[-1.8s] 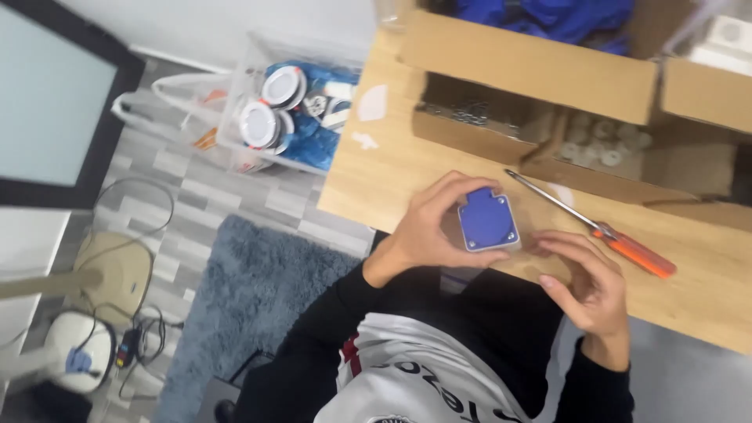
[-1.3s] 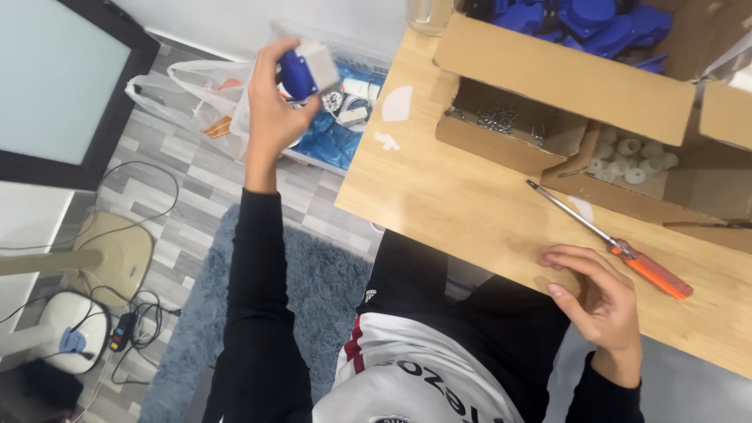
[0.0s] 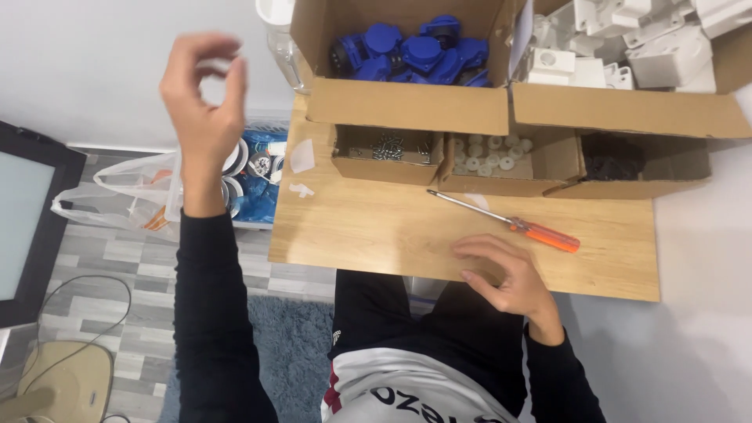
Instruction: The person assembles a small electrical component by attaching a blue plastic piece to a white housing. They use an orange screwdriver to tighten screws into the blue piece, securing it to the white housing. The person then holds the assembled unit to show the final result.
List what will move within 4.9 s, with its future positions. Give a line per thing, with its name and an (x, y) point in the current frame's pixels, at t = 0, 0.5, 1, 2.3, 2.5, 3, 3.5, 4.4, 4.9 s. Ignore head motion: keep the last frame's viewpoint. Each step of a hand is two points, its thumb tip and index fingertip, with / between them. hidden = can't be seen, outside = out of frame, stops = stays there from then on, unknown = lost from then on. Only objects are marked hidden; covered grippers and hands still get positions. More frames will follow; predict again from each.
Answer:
blue plastic socket piece: hidden hidden (436, 17) (470, 251) (469, 250) (469, 247) (470, 247) (474, 237) (473, 240)
black rubber gasket: hidden hidden hidden hidden hidden (613, 152) (640, 153) (478, 251) (474, 240)
left hand: (235, 58)/(235, 47) (447, 58)/(424, 31) (450, 27)/outside (470, 271)/(472, 239) (470, 270)/(471, 238) (469, 269)/(468, 228) (469, 267)/(469, 227) (463, 257)/(470, 257) (459, 252)/(465, 253)
right hand: (462, 271)/(455, 254) (468, 271)/(461, 252) (476, 270)/(467, 255) (604, 160)/(625, 157) (607, 159)/(621, 147) (629, 153)/(626, 150) (662, 160)/(657, 154) (486, 241)/(485, 239) (486, 252)/(485, 249)

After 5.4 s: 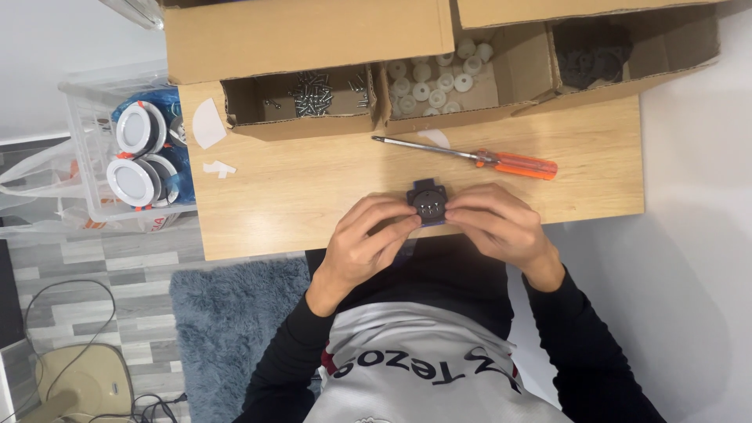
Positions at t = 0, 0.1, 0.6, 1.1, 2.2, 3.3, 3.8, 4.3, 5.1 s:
blue plastic socket piece: (428, 203) (427, 203) (430, 205) (431, 206) (427, 207) (409, 206) (396, 204) (371, 213) (393, 251)
black rubber gasket: (428, 202) (427, 202) (430, 203) (431, 204) (427, 205) (409, 206) (399, 204) (373, 214) hidden
white plastic housing: hidden hidden hidden hidden hidden hidden hidden outside (431, 223)
left hand: (414, 220)/(422, 223) (413, 219)/(422, 222) (417, 219)/(424, 221) (413, 222)/(416, 226) (427, 228)/(416, 191) (416, 224)/(397, 189) (395, 228)/(384, 179) (384, 236)/(356, 198) (405, 268)/(401, 221)
right hand: (446, 215)/(444, 214) (446, 215)/(444, 214) (442, 218)/(441, 215) (447, 221)/(444, 225) (445, 222)/(439, 223) (506, 144)/(510, 131) unknown

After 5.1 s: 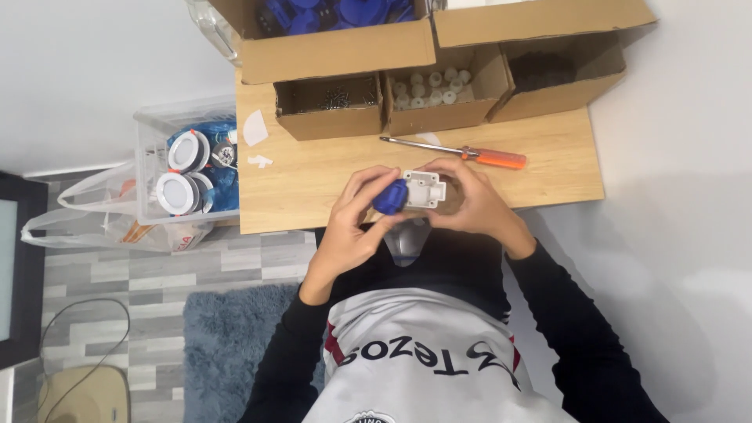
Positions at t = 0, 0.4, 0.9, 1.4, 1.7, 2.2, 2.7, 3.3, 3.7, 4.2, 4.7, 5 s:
blue plastic socket piece: (391, 196) (418, 178) (416, 167) (416, 168) (414, 163) (412, 164) (410, 165) (411, 164) (414, 167) (405, 161) stops
white plastic housing: (423, 190) (421, 175) (417, 168) (416, 169) (414, 165) (409, 165) (408, 166) (409, 165) (412, 166) (407, 157) (410, 150) (411, 148)
small white threaded cap: hidden hidden hidden hidden hidden hidden hidden hidden (490, 133) (446, 165) (429, 162) (428, 164)
left hand: (401, 213)/(396, 170) (431, 197)/(425, 166) (432, 187)/(426, 161) (425, 179)/(422, 164) (425, 182)/(423, 166) (419, 191)/(418, 167) (417, 192)/(417, 167) (416, 190)/(417, 162) (417, 191)/(412, 151) (417, 184)/(400, 142) stops
right hand: (422, 215)/(424, 166) (422, 217)/(424, 158) (419, 208)/(422, 152) (421, 209)/(424, 153) (420, 202)/(416, 146) (422, 83)/(439, 99) (411, 80)/(441, 107) (417, 81)/(433, 90) (476, 144)/(487, 128) (447, 173)/(447, 154) (436, 175)/(433, 163) (436, 176)/(433, 166)

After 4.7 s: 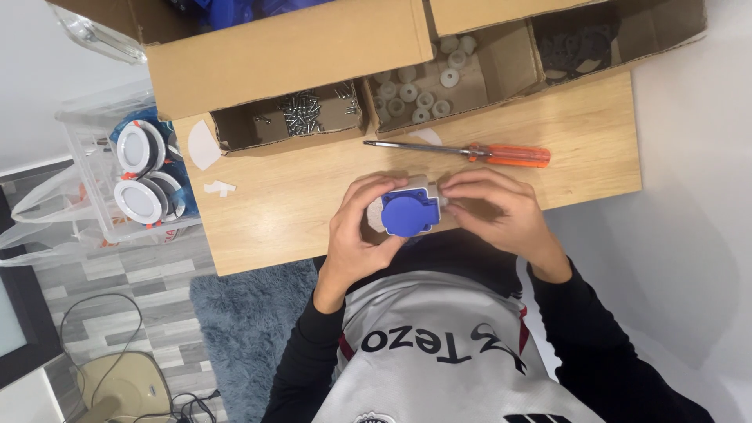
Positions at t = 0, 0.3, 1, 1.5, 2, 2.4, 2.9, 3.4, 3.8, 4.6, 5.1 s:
white plastic housing: (410, 194) (412, 193) (414, 194) (415, 196) (417, 215) (413, 213) (397, 212) (398, 210) (406, 217) stops
orange-handled screwdriver: (465, 150) (465, 150) (465, 150) (469, 150) (517, 164) (394, 134) (292, 113) (418, 128) (544, 170) (541, 183) (534, 188)
small metal screw: hidden hidden hidden hidden hidden hidden hidden (264, 130) (357, 181) (364, 196) (368, 209)
left hand: (421, 221)/(397, 181) (420, 219)/(400, 186) (421, 222)/(399, 194) (424, 220)/(404, 185) (418, 231)/(406, 192) (418, 232)/(402, 189) (406, 228)/(389, 185) (407, 241)/(382, 186) (355, 210)/(337, 181) (363, 202)/(370, 189) (366, 209)/(373, 199)
right hand: (444, 206)/(439, 194) (444, 206)/(439, 195) (445, 196)/(436, 192) (496, 163)/(504, 135) (567, 175)/(607, 151) (443, 161)/(445, 132) (316, 136)/(300, 118) (479, 139)/(506, 111) (658, 167)/(690, 127) (639, 188)/(674, 151) (620, 189)/(673, 141)

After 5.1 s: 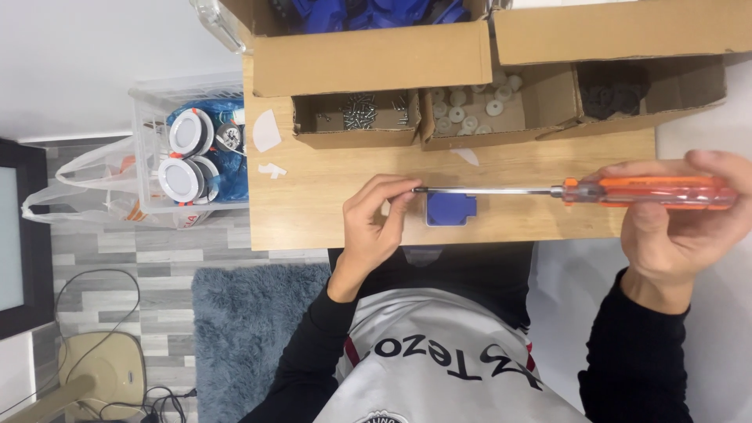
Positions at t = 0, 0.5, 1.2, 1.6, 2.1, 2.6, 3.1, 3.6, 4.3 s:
white plastic housing: (444, 208) (447, 208) (458, 214) stops
orange-handled screwdriver: (568, 190) (628, 204) (575, 192) (559, 192) (564, 195) (560, 200) (568, 196) (557, 204) (561, 216)
small metal screw: (415, 189) (483, 234) (490, 205) (494, 202) (500, 200) (494, 206) (501, 200) stops
left hand: (410, 192)/(418, 184) (444, 232)/(465, 198) (473, 243)/(473, 200) stops
right hand: (646, 197)/(697, 157) (747, 184)/(675, 155) (636, 199)/(631, 144) (552, 209)/(635, 146) (589, 228)/(635, 152) (535, 217)/(618, 160) (609, 215)/(643, 156) (532, 224)/(615, 163) (601, 242)/(622, 198)

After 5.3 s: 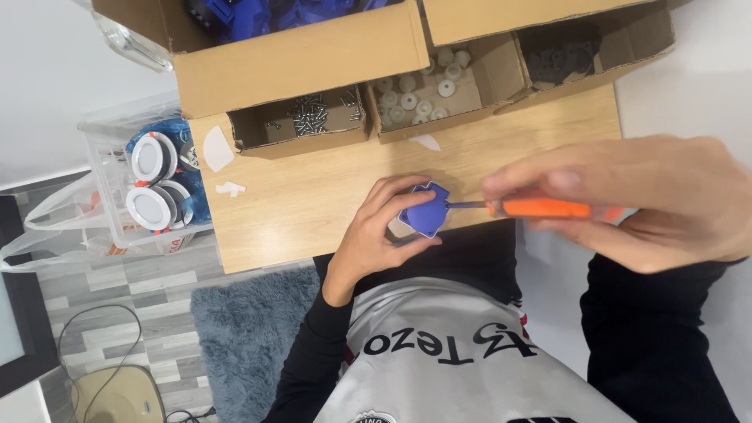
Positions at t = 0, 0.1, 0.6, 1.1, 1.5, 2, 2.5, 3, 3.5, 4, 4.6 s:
blue plastic socket piece: (425, 209) (426, 208) (425, 210) (426, 211) (426, 210) (421, 213) (417, 218) (418, 212) (401, 190) (393, 192) (403, 192)
white plastic housing: (423, 210) (423, 210) (423, 211) (423, 212) (424, 211) (418, 215) (412, 221) (413, 216) (399, 195) (390, 194) (401, 195)
orange-handled screwdriver: (505, 207) (503, 203) (501, 203) (505, 208) (504, 208) (507, 209) (494, 213) (503, 157) (359, 112) (418, 120) (529, 170)
small metal screw: (448, 206) (448, 205) (448, 205) (446, 206) (448, 206) (443, 208) (427, 217) (441, 201) hidden hidden hidden
small metal screw: hidden hidden hidden hidden hidden hidden hidden hidden hidden (343, 105) (353, 163)
left hand: (442, 242)/(435, 195) (442, 242)/(435, 196) (442, 242)/(435, 196) (442, 243)/(435, 197) (443, 242)/(436, 196) (442, 243)/(432, 197) (438, 243)/(426, 202) (441, 237)/(424, 196) (428, 212)/(403, 167) (410, 218)/(378, 168) (358, 176)/(340, 147)
right hand: (553, 222)/(551, 174) (520, 228)/(535, 177) (452, 242)/(539, 179) (563, 213)/(547, 180) (471, 219)/(539, 188) (571, 198)/(519, 191) (542, 233)/(566, 171) (591, 194)/(539, 139) (363, 128)/(367, 119) (452, 135)/(486, 121) (602, 173)/(660, 163)

